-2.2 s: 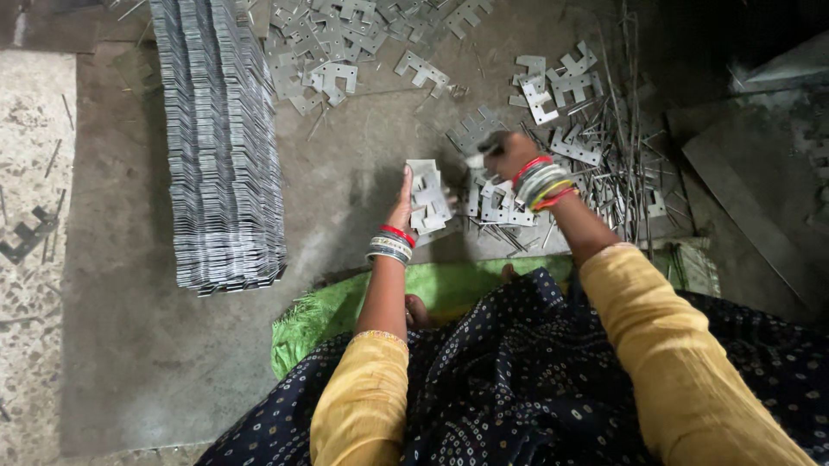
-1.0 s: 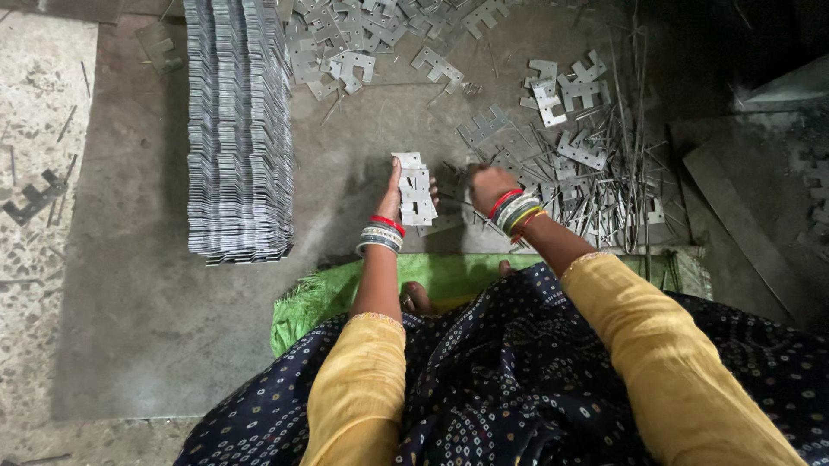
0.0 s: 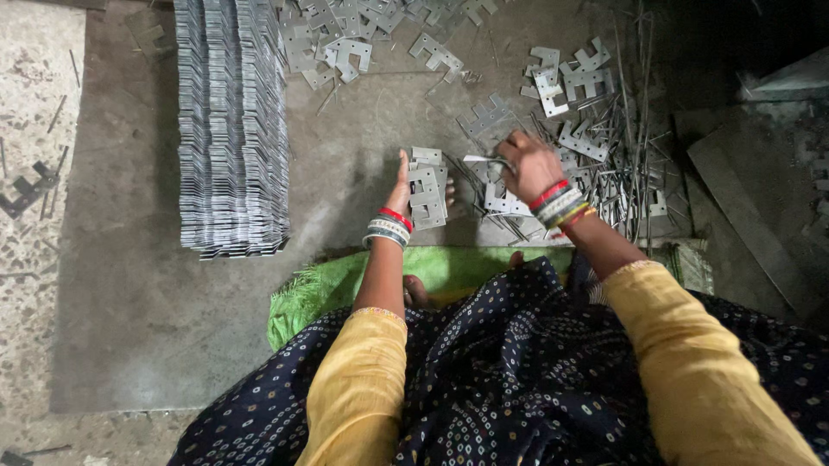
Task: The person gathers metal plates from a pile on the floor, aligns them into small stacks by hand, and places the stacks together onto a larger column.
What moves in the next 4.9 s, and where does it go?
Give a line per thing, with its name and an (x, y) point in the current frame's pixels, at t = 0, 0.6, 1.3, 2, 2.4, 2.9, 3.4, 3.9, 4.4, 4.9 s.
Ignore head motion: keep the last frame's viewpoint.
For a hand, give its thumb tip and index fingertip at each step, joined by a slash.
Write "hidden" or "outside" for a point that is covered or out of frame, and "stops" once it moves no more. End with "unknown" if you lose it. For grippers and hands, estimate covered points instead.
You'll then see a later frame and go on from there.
small stack of E-shaped metal plates: (427, 189) (427, 188) (426, 187) (433, 186) (428, 183) (425, 181) (421, 176) (423, 159) (427, 164) (390, 180)
E-shaped metal plate: (548, 92) (548, 92) (548, 92) (548, 92) (548, 92) (548, 92) (579, 77) hidden hidden hidden
left hand: (395, 150)/(444, 168) (413, 153)/(441, 169) (398, 157)/(433, 162) (419, 158)/(442, 170) (421, 156)/(439, 166) (416, 150)/(439, 163) (408, 149)/(438, 161) (395, 133)/(431, 140) (396, 135)/(433, 140) (348, 143)/(395, 154)
right hand: (510, 170)/(502, 154) (506, 173)/(511, 157) (527, 155)/(515, 147) (527, 198)/(523, 190) (510, 218)/(500, 208) (511, 172)/(514, 158) (562, 103)/(579, 90) (619, 78)/(629, 75) (554, 83)/(556, 80) (459, 138)/(435, 116)

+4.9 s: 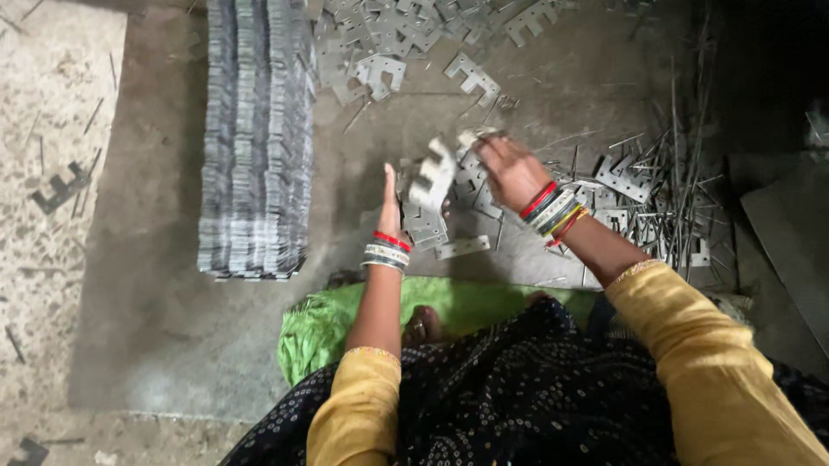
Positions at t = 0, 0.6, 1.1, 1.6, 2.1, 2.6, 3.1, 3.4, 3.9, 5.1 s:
small stack of E-shaped metal plates: (422, 207) (416, 213) (413, 213) (411, 215) (416, 212) (409, 212) (406, 210) (410, 210) (402, 209) (394, 201)
left hand: (386, 169)/(430, 183) (386, 175)/(431, 188) (386, 178)/(421, 184) (370, 179)/(426, 188) (407, 199)/(416, 195) (400, 193)/(409, 187) (399, 200)/(404, 193) (379, 193)/(400, 189) (397, 195)/(399, 187) (385, 185)/(399, 183)
right hand: (496, 174)/(474, 151) (501, 192)/(493, 184) (497, 180)/(500, 159) (473, 191)/(464, 166) (461, 179)/(483, 166) (462, 166)/(469, 153) (477, 192)/(471, 178) (480, 182)/(483, 157) (485, 182)/(497, 161) (482, 178)/(491, 165)

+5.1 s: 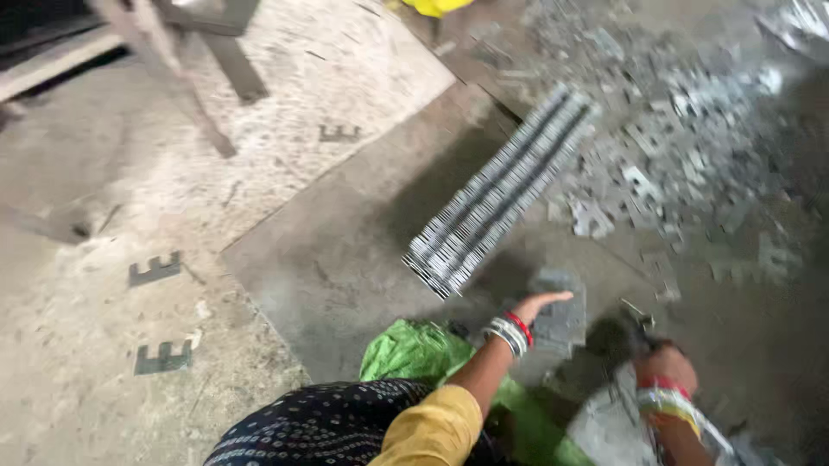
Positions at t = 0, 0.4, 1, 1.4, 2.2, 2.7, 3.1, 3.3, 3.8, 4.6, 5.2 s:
small stack of E-shaped metal plates: (558, 311) (559, 313) (580, 321) (591, 330) (585, 302) (571, 309) (572, 316) (577, 323) (584, 363) (568, 345) (566, 339)
left hand: (563, 294)/(571, 300) (558, 282)/(568, 288) (572, 294)/(580, 298) (599, 314)/(609, 317) (560, 274)/(595, 291) (541, 277)/(582, 289) (550, 278)/(585, 293) (586, 310)/(591, 306) (557, 364)/(575, 354) (547, 290)/(558, 286) (590, 318)/(599, 281)
right hand: (636, 349)/(651, 345) (576, 387)/(579, 369) (621, 344)/(639, 327) (618, 346)/(628, 329) (581, 318)/(599, 304) (577, 318)/(597, 306) (588, 319)/(599, 302) (609, 331)/(623, 313) (571, 379)/(605, 346) (561, 361)/(618, 335) (559, 366)/(580, 337)

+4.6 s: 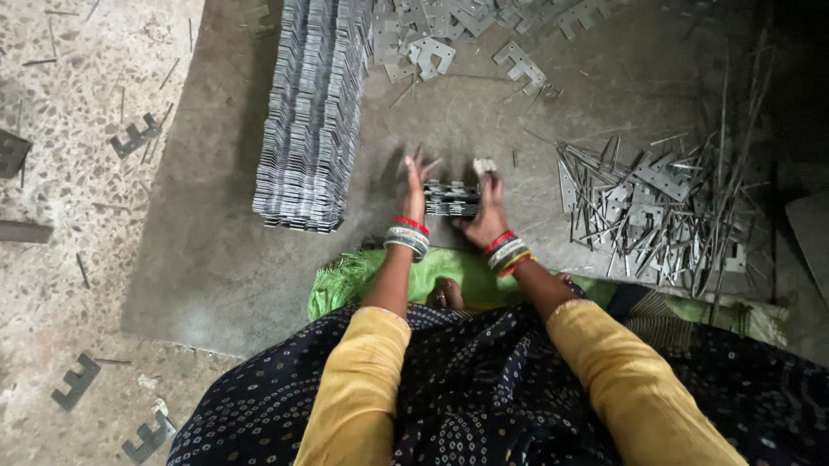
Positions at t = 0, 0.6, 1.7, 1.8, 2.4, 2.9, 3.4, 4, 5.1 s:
left hand: (405, 162)/(421, 148) (442, 167)/(434, 125) (264, 190)/(263, 175) (266, 194)/(262, 172) (268, 196)/(276, 170) (279, 209)/(284, 197) (307, 214)/(308, 205) (301, 213)/(308, 200) (279, 213)/(292, 191)
right hand: (454, 216)/(485, 163) (456, 221)/(459, 185) (342, 209)/(336, 200) (342, 208)/(334, 197) (344, 216)/(331, 204) (340, 212)/(304, 183) (347, 223)/(318, 194) (346, 215)/(314, 186) (457, 214)/(461, 188)

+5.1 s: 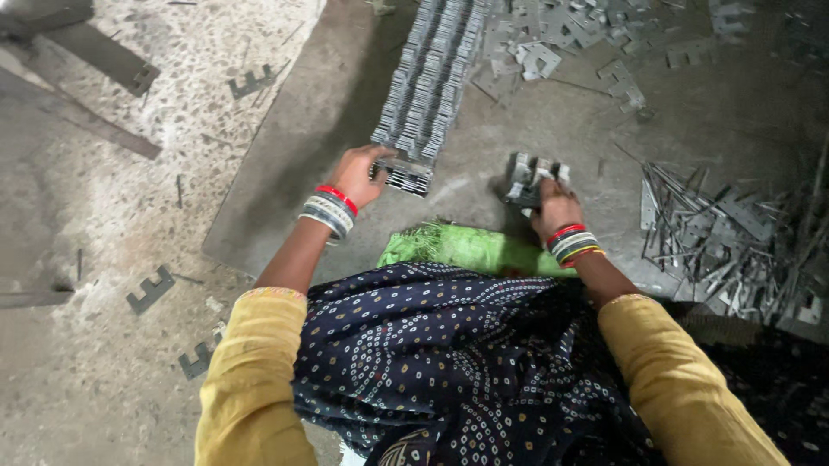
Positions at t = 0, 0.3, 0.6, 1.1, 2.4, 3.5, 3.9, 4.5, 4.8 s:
thin bunch of E-shaped metal plates: hidden (534, 184) (427, 146) (399, 148) (396, 155) (413, 85) (407, 101) (412, 124) (401, 134)
left hand: (380, 171)/(395, 153) (387, 156)/(394, 149) (377, 141)/(378, 138) (365, 123)/(375, 120) (381, 131)/(382, 120) (384, 137)/(374, 125) (368, 129)/(375, 126) (374, 133)/(377, 125) (373, 135)/(375, 127)
right hand: (535, 212)/(546, 187) (521, 200)/(523, 188) (444, 168)/(439, 139) (412, 159)/(417, 127) (417, 134)/(411, 113) (429, 116)/(424, 90) (424, 143)/(428, 111) (422, 161)/(429, 121) (406, 157)/(412, 134)

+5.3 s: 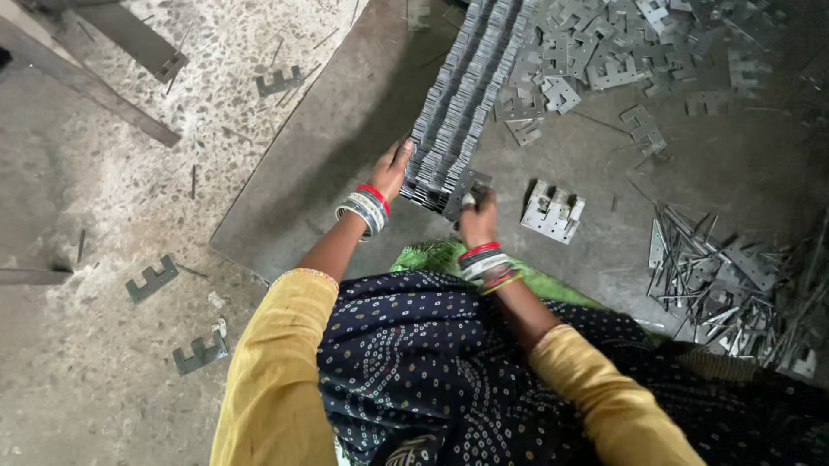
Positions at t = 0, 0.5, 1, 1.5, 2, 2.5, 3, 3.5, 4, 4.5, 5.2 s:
long thin metal rods: hidden hidden outside outside outside (770, 54) outside (657, 12) (716, 117) (764, 211) (828, 230)
heap of loose E-shaped metal plates: (602, 49) (602, 49) (602, 49) (602, 49) (602, 49) (602, 49) outside outside (667, 53) (723, 138) (699, 154)
thin bunch of E-shaped metal plates: (466, 194) (497, 217) hidden hidden hidden hidden hidden hidden hidden hidden hidden
left hand: (409, 144)/(414, 136) (412, 152)/(412, 143) (424, 149)/(414, 135) (532, 251)/(544, 236) (508, 292)/(515, 274) (547, 132)/(535, 86) (581, 57)/outside (597, 64)/(551, 10) (664, 166)/(626, 105) (666, 214)/(656, 177) (647, 185)/(639, 171)
right hand: (474, 196)/(485, 183) (510, 224)/(499, 205) (615, 232)/(617, 216) (796, 346)/(825, 355) outside (703, 60)/(720, 35) outside (704, 105)/(699, 87) (763, 219)/(765, 214) (778, 319)/(796, 300) (731, 248)/(722, 227)

